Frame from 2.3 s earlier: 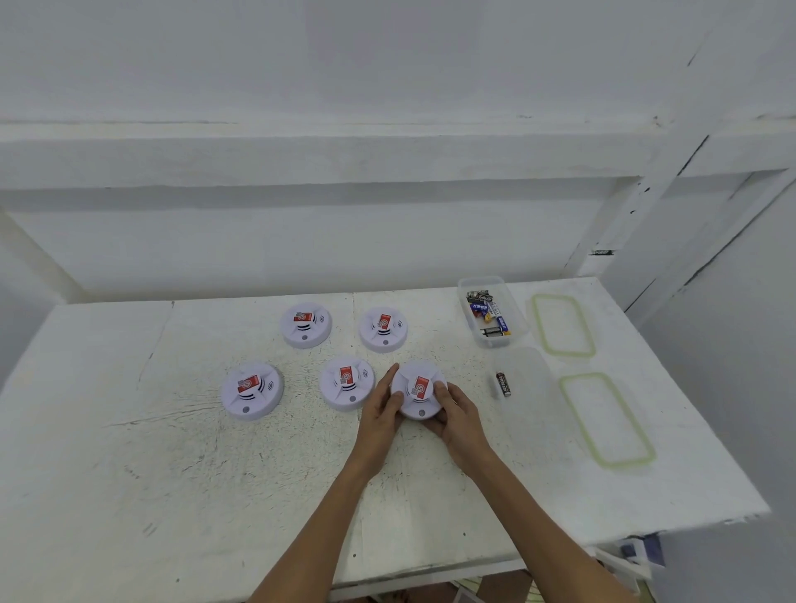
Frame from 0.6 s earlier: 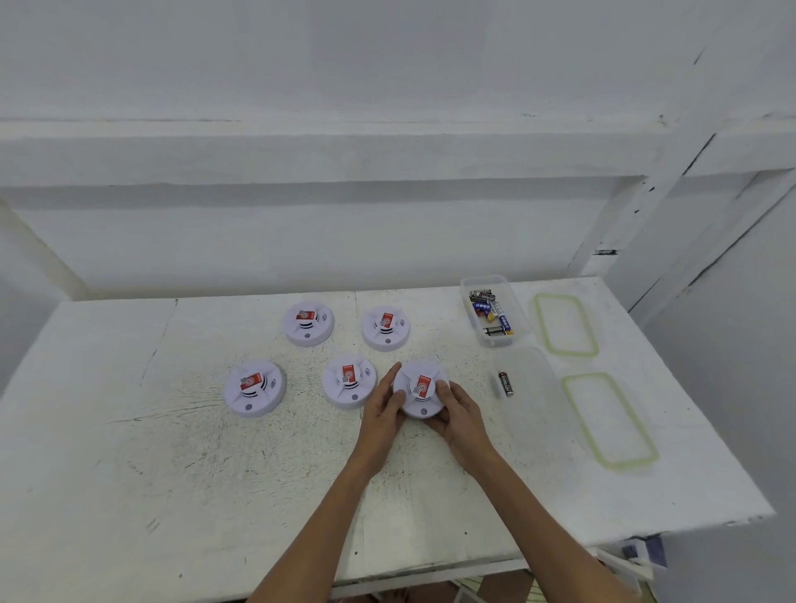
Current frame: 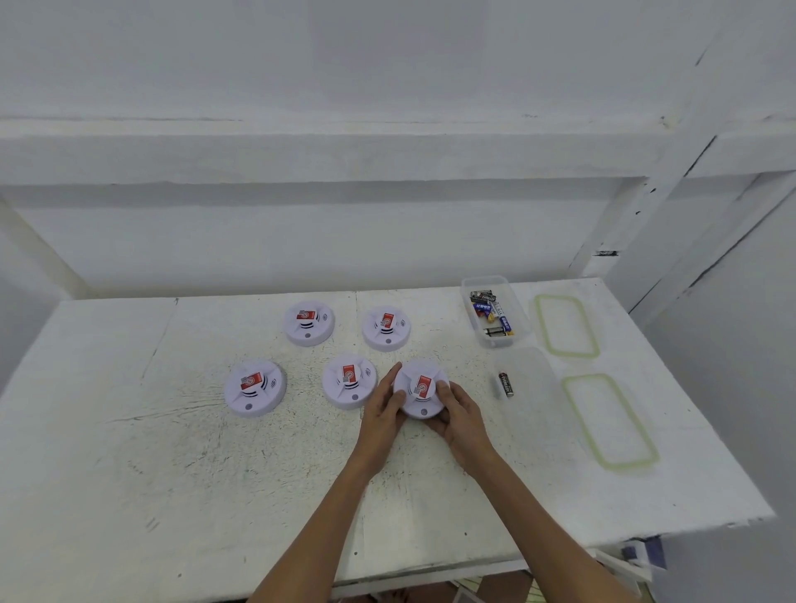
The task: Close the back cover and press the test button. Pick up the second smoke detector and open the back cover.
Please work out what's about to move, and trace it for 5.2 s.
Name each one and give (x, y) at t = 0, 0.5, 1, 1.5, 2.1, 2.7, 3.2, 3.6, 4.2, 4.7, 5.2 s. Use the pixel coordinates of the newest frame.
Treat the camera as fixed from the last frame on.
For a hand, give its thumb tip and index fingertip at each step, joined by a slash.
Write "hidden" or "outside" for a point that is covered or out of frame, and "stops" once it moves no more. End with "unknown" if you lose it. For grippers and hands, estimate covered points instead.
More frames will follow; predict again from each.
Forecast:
round white smoke detector: (422, 388) (410, 377) (290, 334) (237, 327) (242, 328) (236, 333) stops
round white smoke detector: (308, 322) (308, 322) (308, 322) (308, 322) (297, 323) (311, 320) (349, 333) (388, 374) (400, 392) (394, 395) (387, 395)
white detector back cover: hidden hidden hidden hidden hidden hidden (350, 331) (389, 373) (404, 389) (415, 380) (448, 383)
left hand: (404, 393)/(401, 369) (392, 381)/(389, 358) (267, 341)/(272, 323) (212, 347)/(219, 331) (232, 332)/(223, 312) (288, 341)/(295, 324) (330, 329)/(333, 315) (362, 365)/(388, 360) (371, 373)/(405, 376) (368, 376)/(399, 378) (357, 374)/(392, 377)
right hand: (438, 386)/(428, 381) (427, 380)/(423, 370) (287, 365)/(301, 330) (256, 338)/(262, 316) (302, 322)/(287, 313) (320, 344)/(330, 306) (371, 307)/(379, 339) (408, 358)/(420, 354) (391, 403)/(415, 374) (406, 385)/(418, 375) (450, 379)/(450, 377)

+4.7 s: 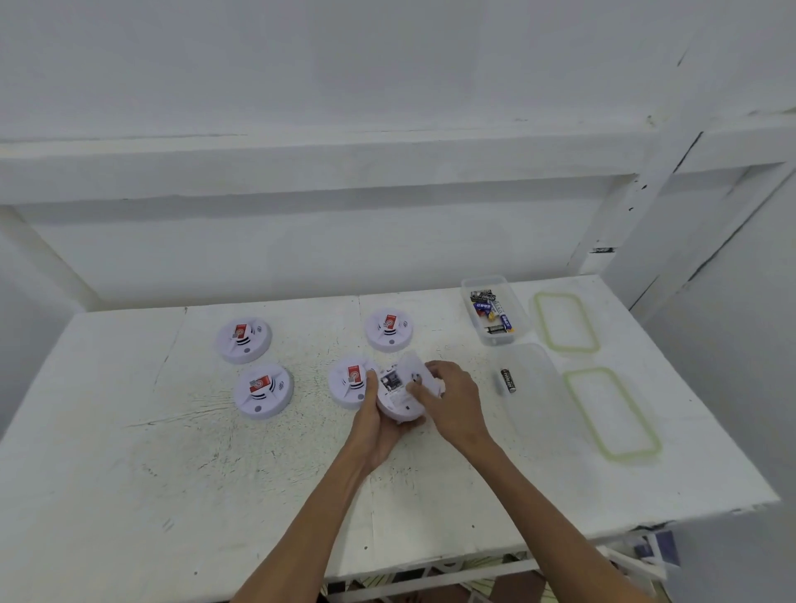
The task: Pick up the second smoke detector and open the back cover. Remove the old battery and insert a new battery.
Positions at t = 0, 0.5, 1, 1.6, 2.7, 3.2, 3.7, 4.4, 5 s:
round white smoke detector: (399, 393) (392, 393) (401, 394) (404, 389) (415, 383) (420, 386) (420, 388) (429, 384) (431, 387)
white detector back cover: (419, 377) (451, 380) (446, 381) (448, 380) (454, 385) stops
black AA battery: hidden (384, 376) (397, 377) (402, 372) (428, 377) (434, 384) (435, 386) (442, 379) (525, 359)
black AA battery: hidden (387, 384) (398, 384) (403, 379) (421, 380) (427, 385) (429, 388) (435, 382) (437, 384)
left hand: (373, 375)/(404, 377) (362, 373)/(396, 376) (396, 394)/(402, 381) (395, 389)/(394, 374) (415, 380)/(408, 360) (422, 385)/(415, 364) stops
right hand: (410, 382)/(422, 372) (453, 376)/(453, 375) (459, 376)/(455, 373) (462, 388)/(459, 376) (437, 389)/(440, 364) (440, 372)/(440, 368) (433, 368)/(443, 369) (444, 374)/(446, 365) (518, 359)/(520, 350)

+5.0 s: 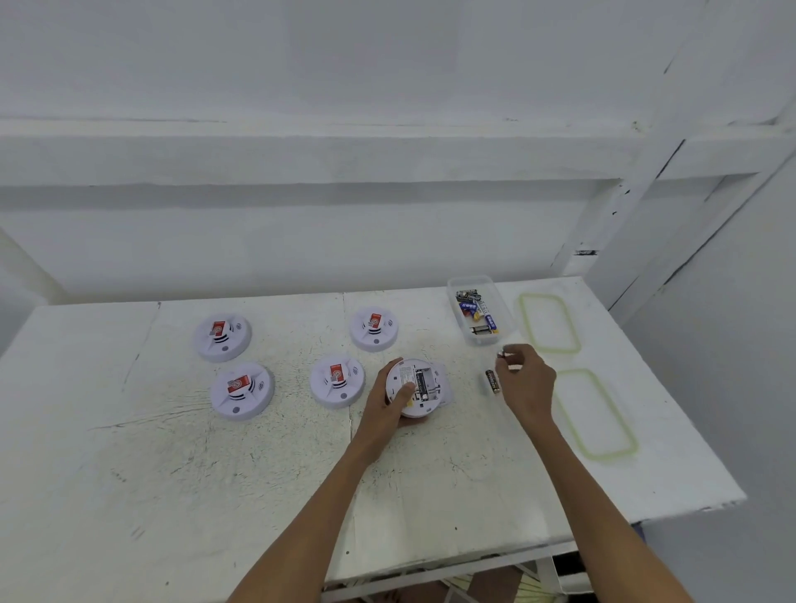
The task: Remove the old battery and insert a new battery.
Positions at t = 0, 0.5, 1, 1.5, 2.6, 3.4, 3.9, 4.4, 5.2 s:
black AA battery: (510, 361) (500, 377) stops
black AA battery: (422, 384) (420, 384) (421, 385) (423, 389) (502, 367) (511, 374) (512, 377) stops
right hand: (503, 360)/(504, 351) (516, 379)/(507, 368) (434, 386)/(430, 371) (431, 403)/(431, 393) (503, 354)/(495, 360) (517, 378)/(518, 371) (516, 377)/(511, 380) (499, 322)/(487, 321) (478, 333)/(475, 330)

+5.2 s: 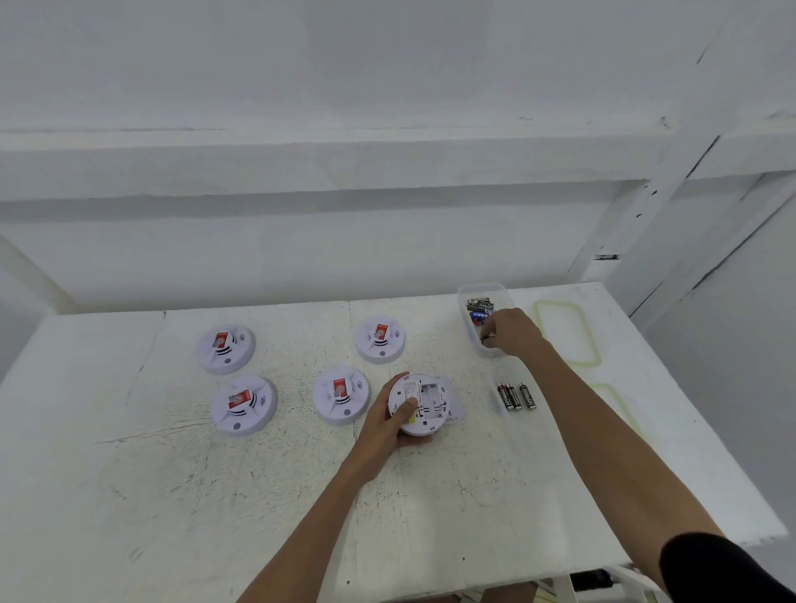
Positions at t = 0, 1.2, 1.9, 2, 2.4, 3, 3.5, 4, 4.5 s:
black and silver AA battery: (488, 336) (434, 389) (436, 402) stops
black and silver AA battery: hidden hidden hidden hidden hidden hidden (482, 323) (451, 347) (423, 397)
right hand: (490, 345)/(487, 341) (433, 392)/(435, 382) (425, 435)/(429, 389) (425, 435)/(434, 389) (487, 354)/(480, 350) (497, 340)/(480, 334) (490, 326)/(487, 324) (438, 350)/(446, 340) (425, 408)/(420, 395)

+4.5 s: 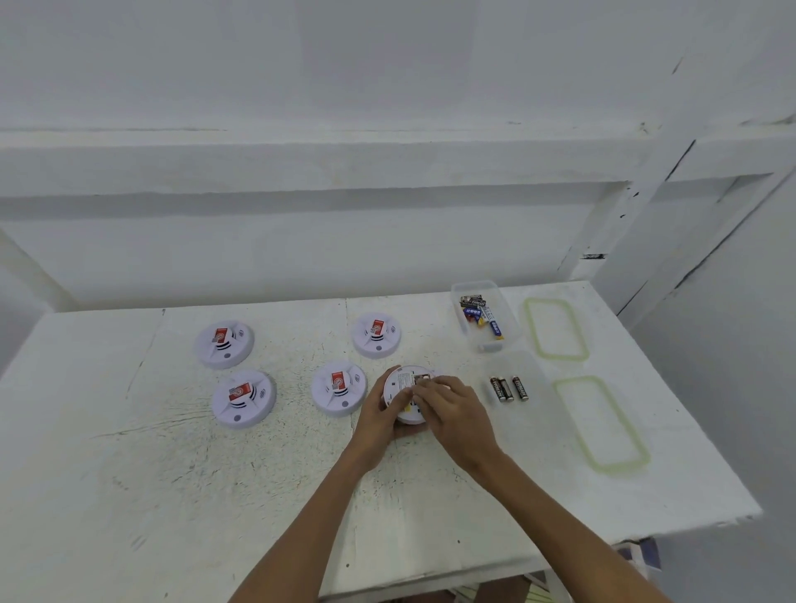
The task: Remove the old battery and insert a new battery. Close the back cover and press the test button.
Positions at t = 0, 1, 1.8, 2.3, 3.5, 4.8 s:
white detector back cover: hidden hidden (439, 396) (442, 392) (412, 392) (411, 393)
black and silver AA battery: (429, 390) (426, 389) (421, 397) (410, 407) hidden hidden
black and silver AA battery: (419, 388) (418, 390) (414, 393) (407, 399) hidden hidden
left hand: (409, 391)/(408, 372) (409, 391)/(403, 371) (406, 394)/(403, 378) (398, 394)/(398, 379) (384, 386)/(407, 382) (395, 382)/(402, 387)
right hand: (421, 398)/(416, 386) (416, 388)/(425, 371) (449, 384)/(445, 377) (429, 398)/(452, 382) (406, 413)/(425, 373) (404, 423)/(430, 393)

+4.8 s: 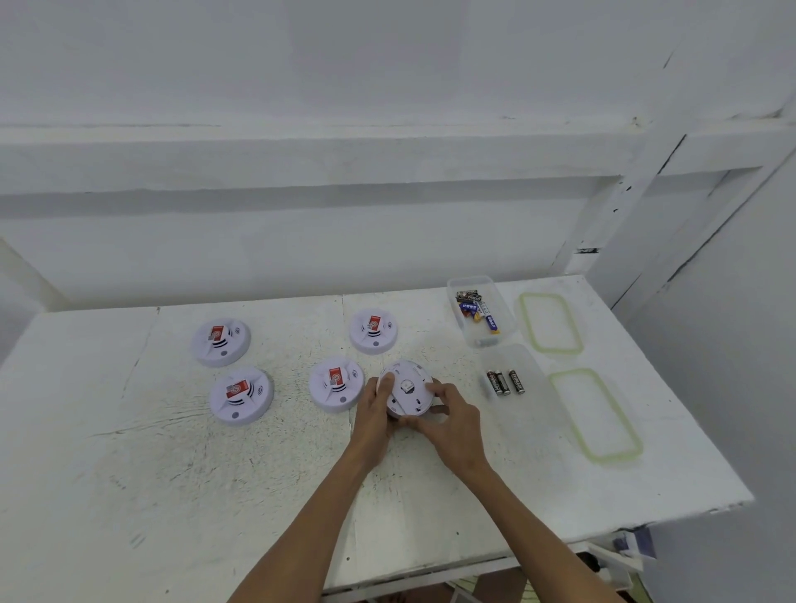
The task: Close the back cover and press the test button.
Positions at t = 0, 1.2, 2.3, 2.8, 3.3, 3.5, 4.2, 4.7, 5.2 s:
round white smoke detector: (407, 389) (423, 381) (421, 384) stops
left hand: (392, 376)/(399, 381) (405, 385)/(404, 369) (419, 404)/(399, 369) (428, 411)/(404, 367) (431, 409)/(406, 366) (432, 409)/(406, 368) (407, 394)/(402, 371) stops
right hand: (402, 417)/(427, 387) (451, 384)/(440, 375) (439, 380)/(426, 385) (440, 385)/(429, 391) stops

